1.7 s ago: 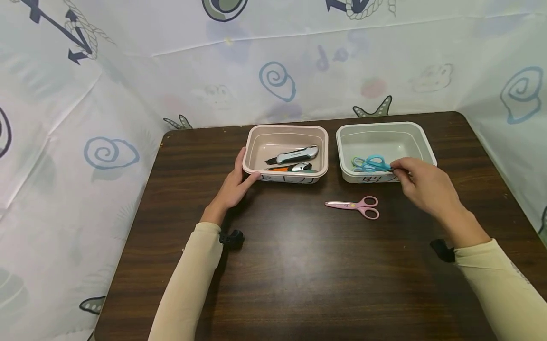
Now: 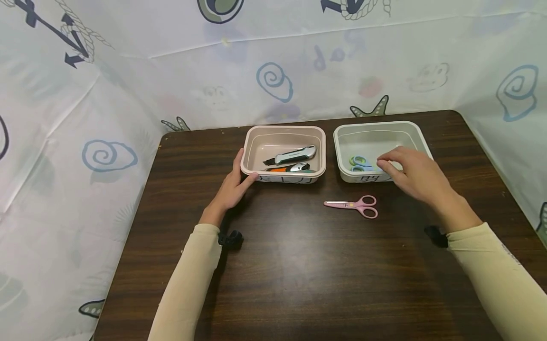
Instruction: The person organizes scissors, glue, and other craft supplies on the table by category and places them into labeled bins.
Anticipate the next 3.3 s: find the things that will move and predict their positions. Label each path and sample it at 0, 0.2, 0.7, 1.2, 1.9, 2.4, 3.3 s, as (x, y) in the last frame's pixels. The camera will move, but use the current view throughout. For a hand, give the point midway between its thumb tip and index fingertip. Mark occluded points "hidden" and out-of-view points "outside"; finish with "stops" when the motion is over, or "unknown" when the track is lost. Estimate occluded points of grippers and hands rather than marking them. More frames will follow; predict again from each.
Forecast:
pink scissors: (355, 206) (355, 206) (353, 206) (354, 207) (355, 215) (355, 219) (376, 173)
right hand: (369, 163) (358, 185) (346, 208) (346, 208) (347, 213) (348, 217) (369, 173)

